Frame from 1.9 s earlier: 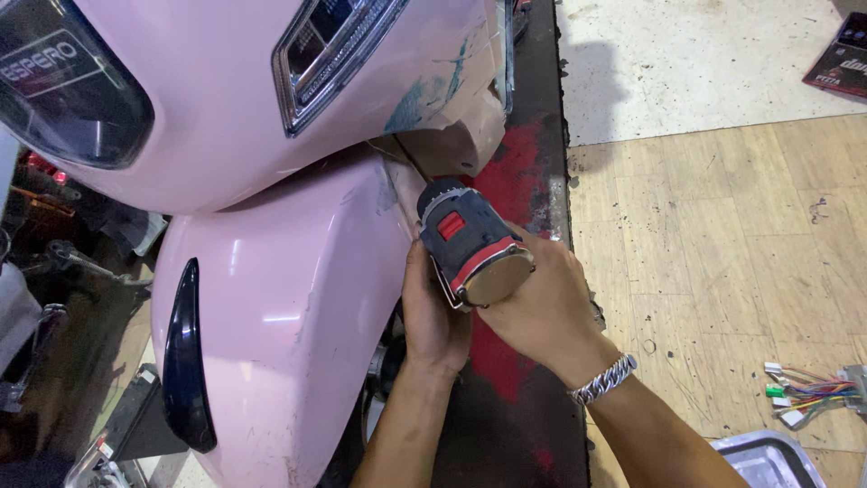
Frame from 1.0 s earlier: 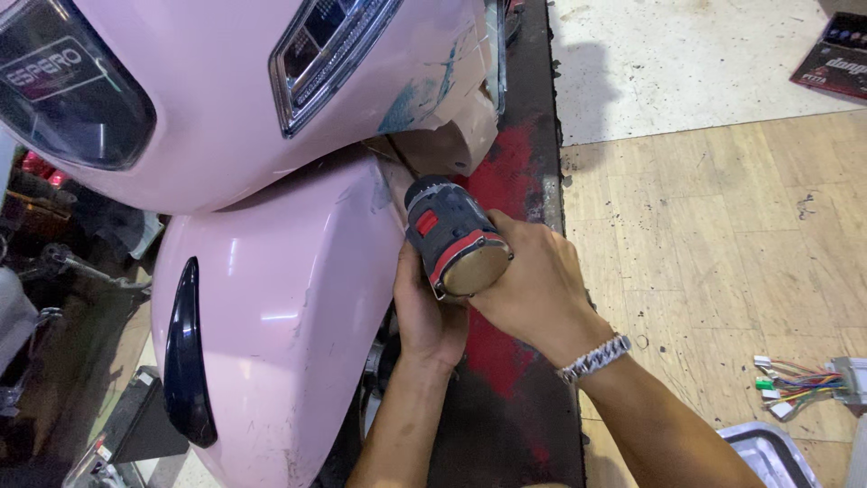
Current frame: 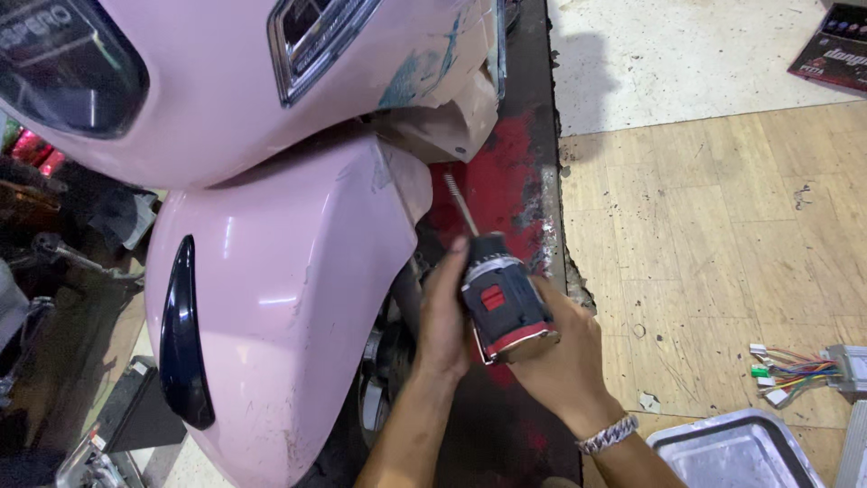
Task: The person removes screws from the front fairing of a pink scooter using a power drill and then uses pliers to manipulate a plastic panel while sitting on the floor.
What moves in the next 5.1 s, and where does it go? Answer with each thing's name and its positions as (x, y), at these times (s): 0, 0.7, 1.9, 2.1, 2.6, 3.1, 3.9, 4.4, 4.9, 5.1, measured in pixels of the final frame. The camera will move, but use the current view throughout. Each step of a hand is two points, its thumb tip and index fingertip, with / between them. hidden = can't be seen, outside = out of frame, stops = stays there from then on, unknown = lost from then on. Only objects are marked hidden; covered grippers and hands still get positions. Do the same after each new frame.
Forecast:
black and red cordless drill: (504, 304) (501, 280) (512, 271) (505, 277) (502, 276) (507, 297) outside outside outside outside
left hand: (452, 244)/(490, 242) (460, 239)/(492, 245) (474, 226)/(492, 240) (464, 228)/(491, 238) (460, 226)/(487, 237) (459, 244)/(484, 246) (647, 347)/(646, 328) (638, 45)/(640, 51) outside outside
right hand: (501, 330)/(514, 282) (497, 315)/(516, 266) (482, 313)/(486, 296) (480, 313)/(483, 300) (477, 316)/(482, 310) (495, 340)/(499, 300) outside unknown

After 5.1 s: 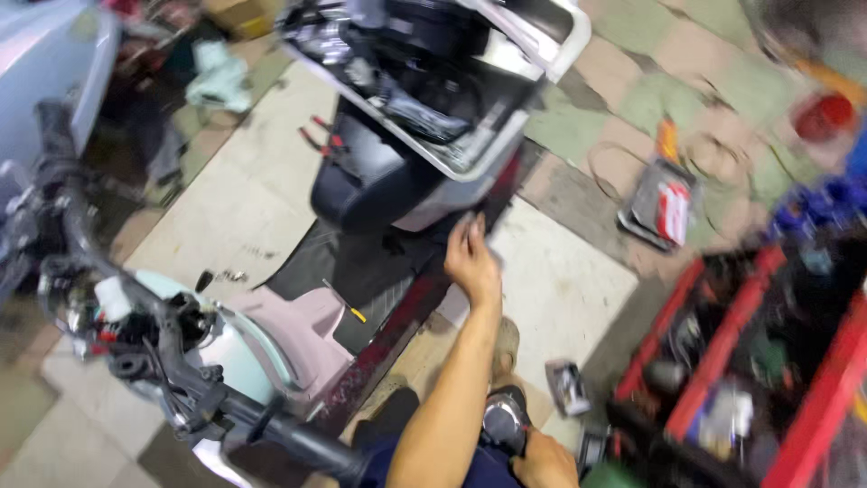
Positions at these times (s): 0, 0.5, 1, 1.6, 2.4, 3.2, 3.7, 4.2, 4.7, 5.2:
black and red cordless drill: (504, 420) (495, 353) (385, 280) (382, 257) stops
red and black pliers: (329, 145) (329, 145) (329, 145) (329, 145) (380, 338) (390, 336) (392, 344) (392, 363) (393, 355) (387, 346)
left hand: (476, 230)/(472, 220) (398, 296)/(394, 295) (412, 379)/(412, 376) (346, 161)/(321, 150) (386, 367)/(388, 364) (401, 354)/(400, 354) (390, 354)/(392, 351) (379, 376)/(383, 365) (363, 369)/(363, 364) (361, 368)/(364, 364)
right hand: (520, 454)/(532, 427) (519, 351)/(513, 327) (394, 280)/(373, 258) (437, 256)/(432, 246) (394, 339)/(398, 344) (379, 341)/(388, 346) (384, 351)/(390, 354) (401, 363)/(397, 376) (402, 365)/(395, 370) (397, 361)/(397, 352)

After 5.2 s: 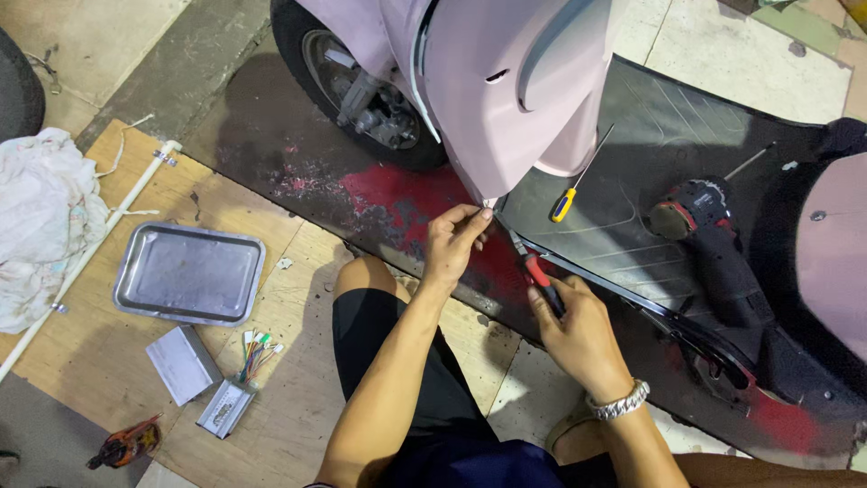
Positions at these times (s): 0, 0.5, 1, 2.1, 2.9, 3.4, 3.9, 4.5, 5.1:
red and black pliers: (532, 264) (536, 269) (523, 263) (500, 270) (502, 276) (503, 275) (502, 273) (530, 297) (525, 230)
left hand: (487, 213)/(491, 219) (461, 240)/(474, 247) (462, 254)/(472, 258) (496, 268)/(520, 274) (482, 268)/(508, 264) (501, 269)/(509, 265) (455, 236)/(465, 237) (491, 228)/(482, 225) (468, 214)/(468, 205)
right hand: (531, 294)/(544, 290) (540, 291)/(553, 253) (523, 287)/(539, 251) (497, 293)/(484, 303) (495, 299)/(484, 306) (504, 301)/(495, 305) (504, 304)/(497, 305) (520, 329)/(504, 323) (482, 241)/(491, 244)

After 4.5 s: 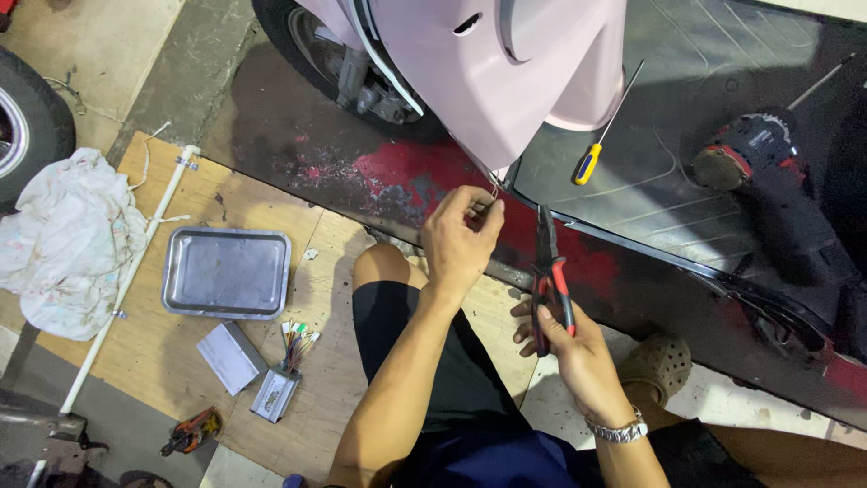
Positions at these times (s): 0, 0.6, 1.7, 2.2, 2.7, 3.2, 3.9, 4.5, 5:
red and black pliers: (550, 275) (541, 201) (573, 113) (587, 119) (590, 119) (592, 129) (600, 181) (500, 284) (612, 317)
small pink plastic panel: hidden hidden hidden hidden (457, 168) (457, 168) (416, 238) (462, 273) (560, 324)
left hand: (498, 204)/(489, 201) (471, 190)/(471, 180) (481, 201)/(472, 205) (489, 185)/(484, 201) (448, 193)/(447, 207) (467, 202)/(459, 210) (442, 261)/(435, 263) (464, 294)/(469, 291) (514, 290)/(495, 272)
right hand: (541, 311)/(525, 304) (490, 219)/(501, 220) (517, 156)/(536, 148) (526, 157)/(539, 153) (536, 151)/(546, 146) (540, 158)/(549, 153) (552, 203)/(560, 197) (480, 299)/(506, 289) (596, 328)/(613, 327)

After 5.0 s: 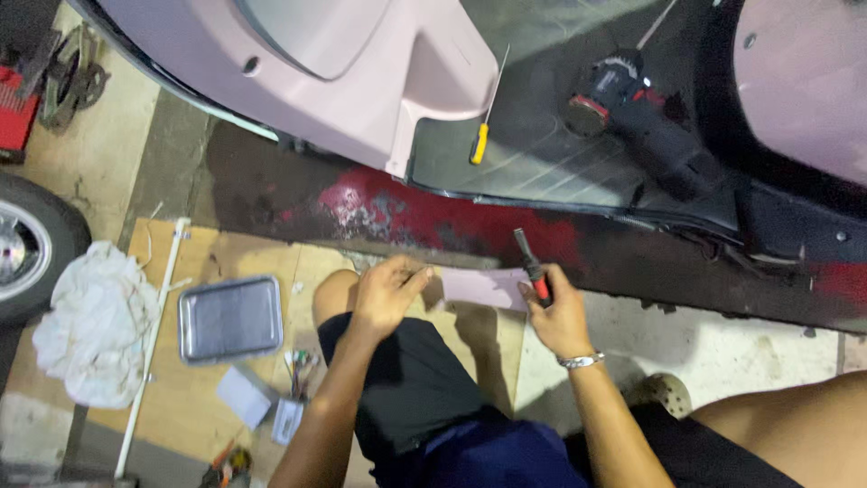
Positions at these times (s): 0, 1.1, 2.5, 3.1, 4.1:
red and black pliers: (534, 271) (572, 335) (597, 315) (597, 357) (591, 342)
small pink plastic panel: (474, 286) (538, 271) (535, 292) (495, 279) (498, 279)
left hand: (426, 267)/(412, 255) (506, 312)/(493, 281) (506, 311)/(488, 292) (484, 306)/(459, 294) (493, 301)/(465, 294)
right hand: (521, 285)/(537, 280) (577, 359)/(588, 384) (608, 340)/(602, 352) (614, 377)/(603, 388) (611, 371)/(569, 361)

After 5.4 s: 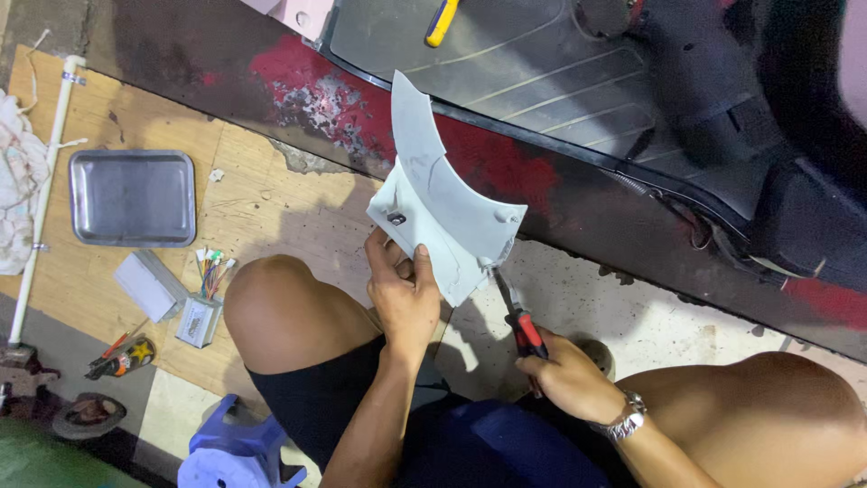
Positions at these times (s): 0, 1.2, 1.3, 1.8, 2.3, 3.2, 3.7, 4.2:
red and black pliers: (522, 323) (500, 305) (494, 301) (431, 284) (262, 239) (236, 296) (307, 255) (458, 51)
small pink plastic panel: (440, 206) (399, 244) (395, 241) (380, 263) (417, 249) (431, 282) (508, 284) (563, 265)
left hand: (422, 250)/(391, 222) (526, 338)/(525, 318) (521, 321)/(528, 316) (452, 283)/(452, 291) (282, 231)/(292, 252) (256, 292)/(246, 301) (317, 257)/(311, 252) (485, 74)/(465, 53)
right hand: (519, 362)/(517, 352) (505, 349)/(535, 277) (489, 339)/(535, 272) (573, 257)/(590, 213) (413, 285)/(448, 222) (443, 264)/(432, 270) (510, 252)/(493, 268) (590, 249)/(574, 254)

